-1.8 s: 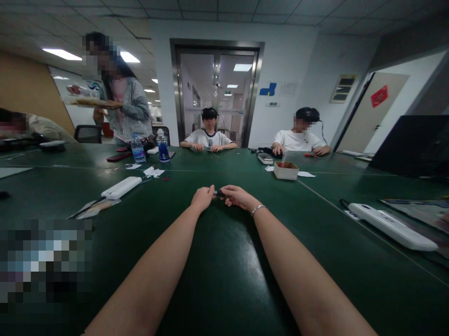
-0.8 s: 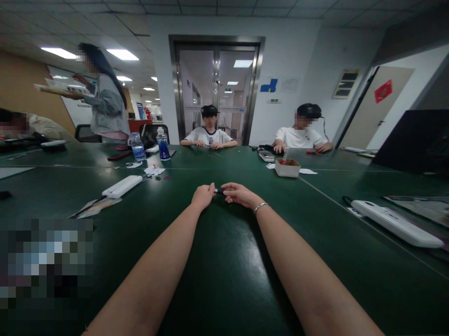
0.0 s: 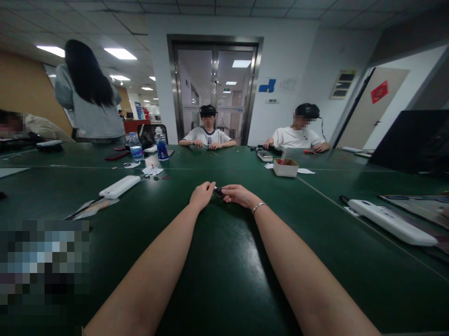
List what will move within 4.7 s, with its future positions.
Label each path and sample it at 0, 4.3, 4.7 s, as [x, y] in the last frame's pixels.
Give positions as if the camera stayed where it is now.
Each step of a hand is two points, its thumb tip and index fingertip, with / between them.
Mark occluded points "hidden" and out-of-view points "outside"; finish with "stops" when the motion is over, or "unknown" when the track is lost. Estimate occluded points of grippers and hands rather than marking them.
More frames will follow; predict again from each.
small dark gadget with a light tip: [219, 191] [209, 187] [209, 188]

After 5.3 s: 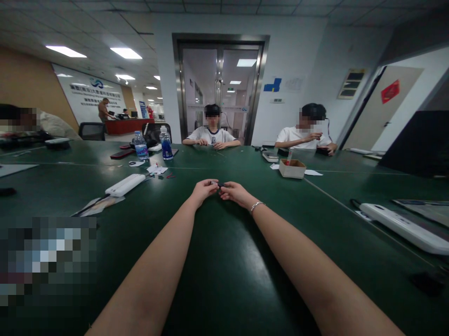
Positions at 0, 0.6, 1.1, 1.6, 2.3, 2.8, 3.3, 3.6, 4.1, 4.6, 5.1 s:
left hand: [218, 185]/[218, 181] [220, 187]/[218, 186] [217, 184]/[215, 191] [215, 182]/[213, 192] [216, 183]/[214, 191] [215, 183]/[216, 184] stops

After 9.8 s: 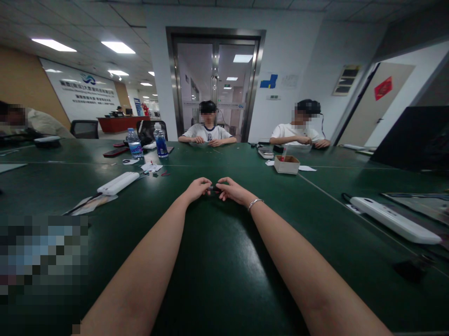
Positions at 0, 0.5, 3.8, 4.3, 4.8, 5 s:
chunky black object: [412, 269] [412, 269] hidden hidden hidden [52, 285]
right hand: [217, 187]/[219, 182] [216, 188]/[219, 183] [209, 189]/[210, 191] [210, 190]/[212, 192] stops

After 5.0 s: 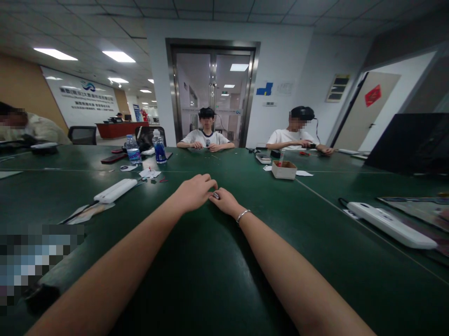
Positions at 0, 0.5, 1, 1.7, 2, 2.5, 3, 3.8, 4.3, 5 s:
left hand: [215, 193]/[215, 189] [219, 192]/[217, 192] [218, 195]/[217, 192] [212, 189]/[211, 187] [208, 185]/[209, 184] [211, 188]/[209, 185] [214, 191]/[212, 188] [215, 190]/[212, 194] [216, 191]/[213, 192] [214, 188]/[211, 194]
right hand: [210, 198]/[212, 200] [212, 199]/[212, 198] [213, 202]/[215, 198] [214, 198]/[212, 194] [214, 194]/[212, 193] [214, 194]/[214, 191] [217, 189]/[218, 188] [217, 192]/[218, 189] stops

